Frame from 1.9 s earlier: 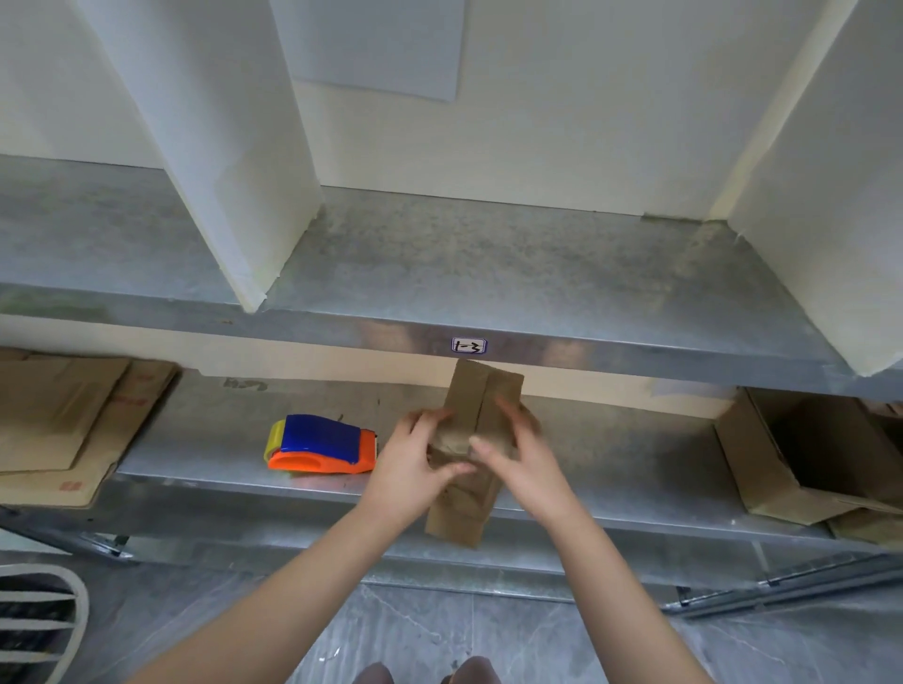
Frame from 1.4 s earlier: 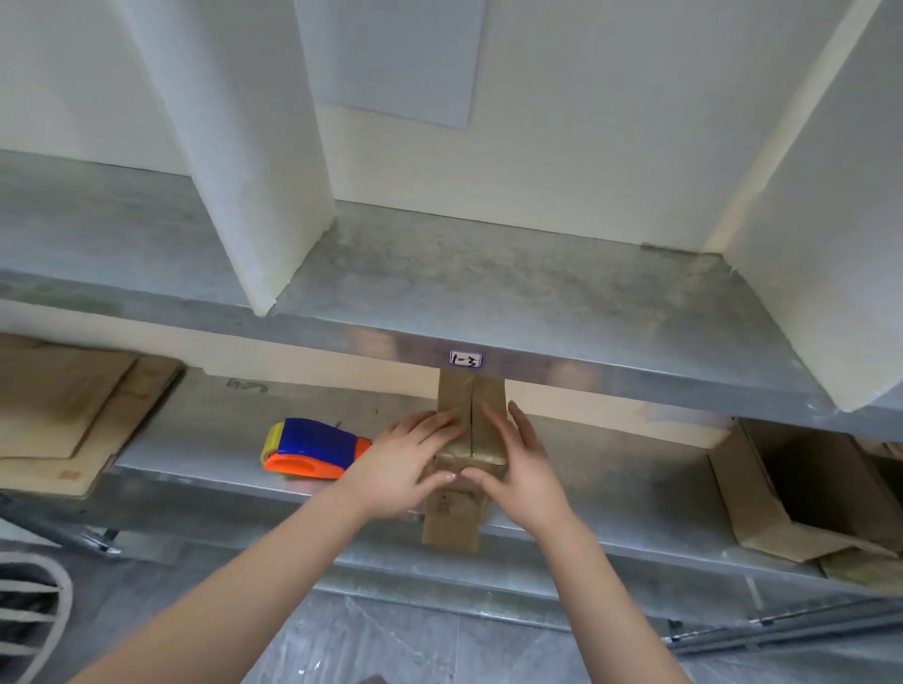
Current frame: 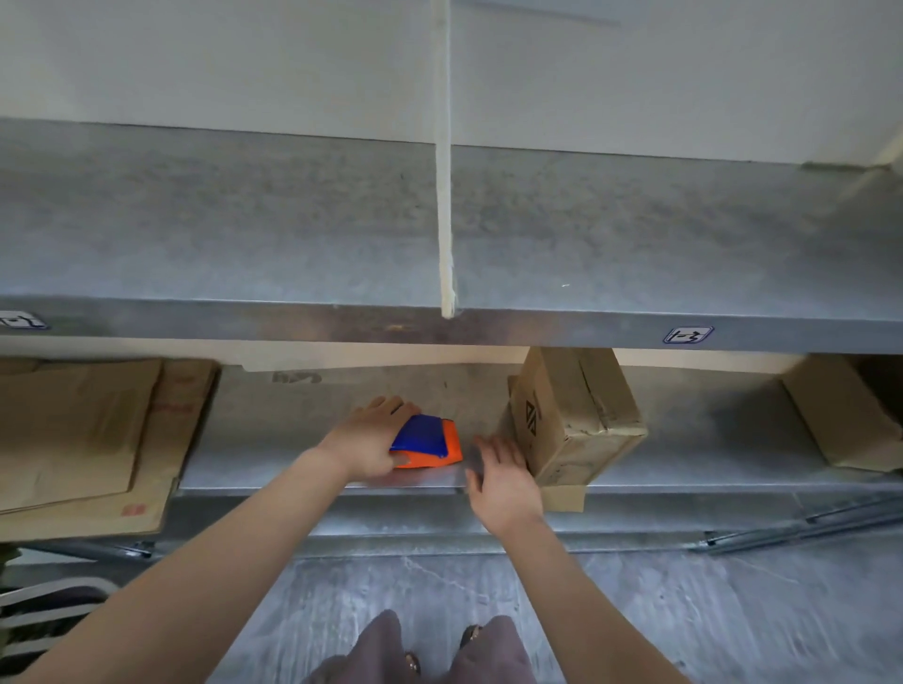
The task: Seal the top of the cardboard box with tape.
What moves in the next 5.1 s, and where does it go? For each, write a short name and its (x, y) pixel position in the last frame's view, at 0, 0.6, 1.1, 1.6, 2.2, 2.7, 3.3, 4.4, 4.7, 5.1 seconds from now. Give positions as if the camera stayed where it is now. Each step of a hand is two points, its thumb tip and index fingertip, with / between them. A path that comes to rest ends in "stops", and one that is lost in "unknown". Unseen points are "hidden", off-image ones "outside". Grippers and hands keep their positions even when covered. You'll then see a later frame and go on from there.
blue and orange tape dispenser: (418, 440) (408, 448) (426, 437) (498, 452) (491, 438) (526, 441) (520, 441) (494, 445) (527, 439) (508, 448)
left hand: (413, 455)/(418, 413) (391, 470)/(408, 420) (389, 443)/(424, 401) (452, 480)/(474, 398) (452, 465)/(464, 392) (480, 465)/(496, 395) (478, 466)/(492, 398) (448, 464)/(471, 396) (486, 454)/(494, 396) (467, 473)/(481, 401)
right hand: (472, 465)/(479, 432) (474, 461)/(475, 439) (484, 437)/(472, 449) (616, 433)/(610, 449) (661, 424)/(652, 435) (639, 444)/(645, 428) (598, 423)/(606, 378) stops

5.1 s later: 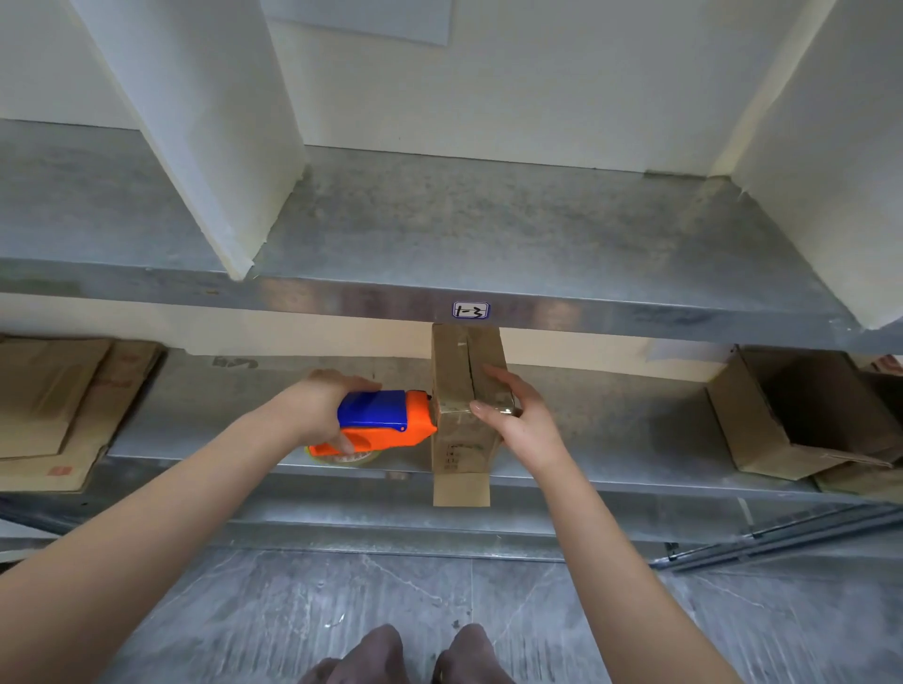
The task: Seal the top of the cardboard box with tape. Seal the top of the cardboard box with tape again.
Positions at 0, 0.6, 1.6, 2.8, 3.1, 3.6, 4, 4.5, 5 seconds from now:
blue and orange tape dispenser: (372, 422) (367, 418) (346, 434) (320, 436) stops
left hand: (350, 448)/(377, 385) (373, 436)/(381, 378) (349, 449)/(355, 405) (471, 441)/(440, 381) (444, 407)/(447, 379) (436, 422)/(450, 386) (459, 414)/(462, 375) (449, 404)/(446, 337) (442, 427)/(438, 368)
right hand: (472, 401)/(485, 366) (471, 401)/(485, 365) (471, 402)/(483, 364) (486, 429)/(486, 396) (484, 418)/(479, 391) (508, 427)/(504, 392) (516, 413)/(529, 373) (477, 421)/(531, 384) (496, 405)/(511, 366)

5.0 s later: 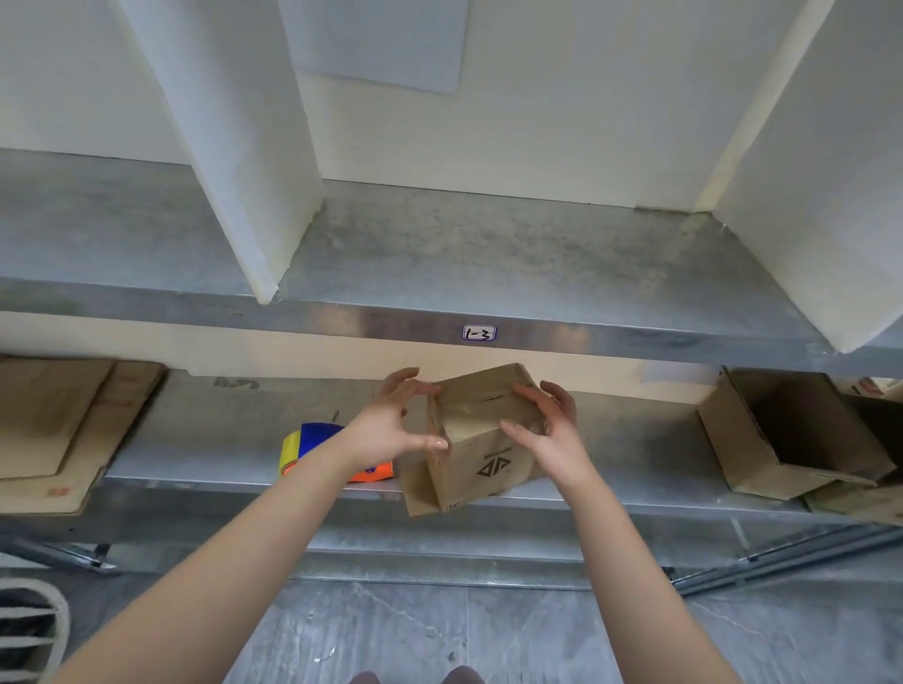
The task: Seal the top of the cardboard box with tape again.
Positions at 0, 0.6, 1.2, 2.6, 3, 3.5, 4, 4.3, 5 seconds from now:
small brown cardboard box: (480, 436) (454, 425) (457, 419) stops
blue and orange tape dispenser: (316, 446) (316, 446) (308, 481) (269, 422) (230, 410) (174, 387) (139, 420) (168, 462) (309, 465)
left hand: (446, 446)/(441, 388) (442, 440)/(442, 400) (327, 476)/(335, 439) (323, 471)/(336, 430) (283, 460)/(303, 422) (263, 436)/(290, 399) (259, 457)/(285, 405) (269, 481)/(293, 415) (313, 465)/(323, 405)
right hand: (498, 425)/(511, 387) (461, 435)/(473, 397) (365, 499)/(367, 457) (401, 476)/(403, 449) (386, 467)/(395, 445) (350, 452)/(347, 430) (344, 458)/(337, 459) (385, 459)/(383, 462) (523, 414)/(531, 426)

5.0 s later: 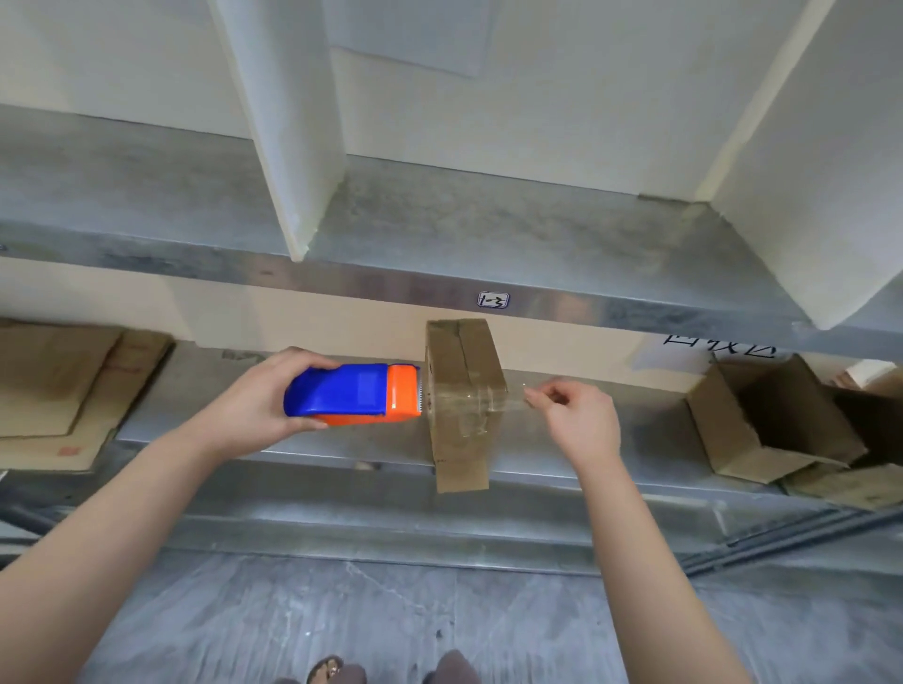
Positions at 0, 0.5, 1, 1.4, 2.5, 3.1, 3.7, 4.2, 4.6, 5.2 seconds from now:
blue and orange tape dispenser: (351, 394) (376, 398) (377, 385) (379, 385) (327, 388) (379, 398) (373, 415) (365, 411) stops
left hand: (326, 427)/(339, 368) (354, 430)/(359, 371) (353, 416)/(361, 359) (354, 415)/(366, 358) (303, 422)/(317, 362) (360, 419)/(372, 372) (358, 426)/(372, 385) (419, 393)/(418, 354) (451, 400)/(452, 367) (423, 395)/(443, 366)
right hand: (525, 387)/(532, 399) (511, 386)/(511, 395) (508, 390)/(504, 380) (503, 392)/(497, 376) (467, 384)/(473, 356) (468, 383)/(473, 356) (467, 385)/(473, 356) (475, 388)/(492, 347) (479, 399)/(481, 378) (494, 401)/(492, 367)

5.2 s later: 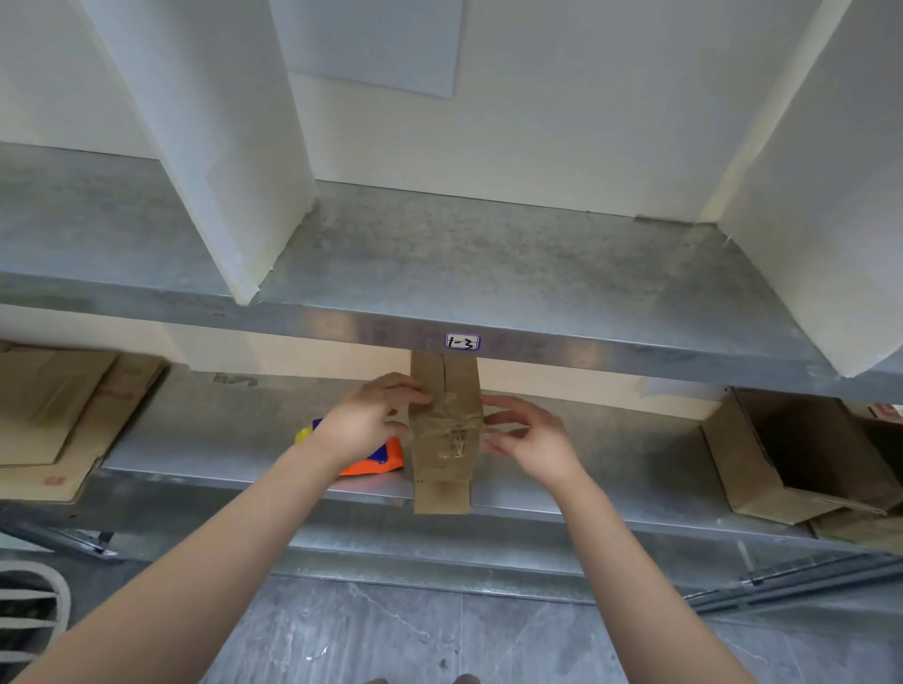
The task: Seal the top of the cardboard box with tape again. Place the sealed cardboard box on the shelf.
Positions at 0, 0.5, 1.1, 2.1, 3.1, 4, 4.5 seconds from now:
small brown cardboard box: (446, 423) (455, 424) (463, 436) (483, 435) (479, 429) (729, 460) (752, 454)
left hand: (406, 429)/(428, 398) (434, 436)/(434, 391) (457, 435)/(432, 375) (470, 472)/(449, 418) (430, 485)/(426, 436) (624, 503)/(630, 454) (762, 522)/(723, 455)
right hand: (482, 436)/(479, 401) (473, 433)/(492, 415) (471, 432)/(494, 408) (501, 468)/(525, 423) (463, 492)/(500, 451) (718, 531)/(753, 482) (748, 520)/(779, 480)

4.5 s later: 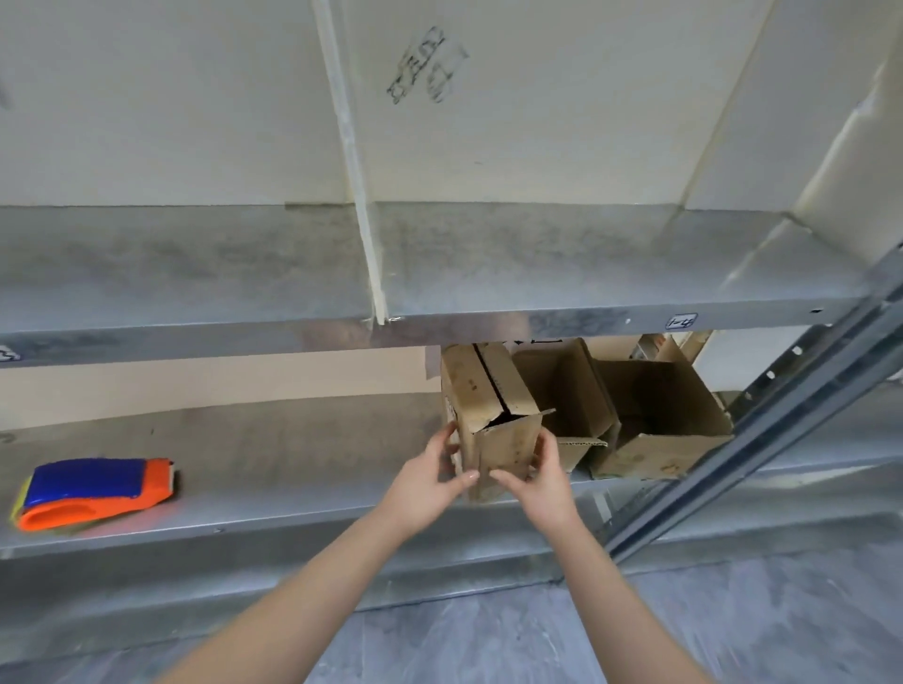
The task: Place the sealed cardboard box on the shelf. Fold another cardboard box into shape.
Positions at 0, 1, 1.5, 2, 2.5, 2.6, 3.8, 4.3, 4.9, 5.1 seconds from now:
small brown cardboard box: (490, 413) (509, 407) stops
flattened cardboard box: outside outside outside outside outside outside outside outside (181, 473) (235, 455)
left hand: (479, 475)/(457, 419) (462, 469)/(461, 425) (347, 575)/(361, 508) outside outside outside outside outside (46, 526)/(44, 453) (113, 507)/(101, 430)
right hand: (488, 476)/(519, 433) (523, 473)/(558, 444) (387, 573)/(404, 517) outside outside outside outside outside (196, 515)/(232, 457) (259, 492)/(311, 424)

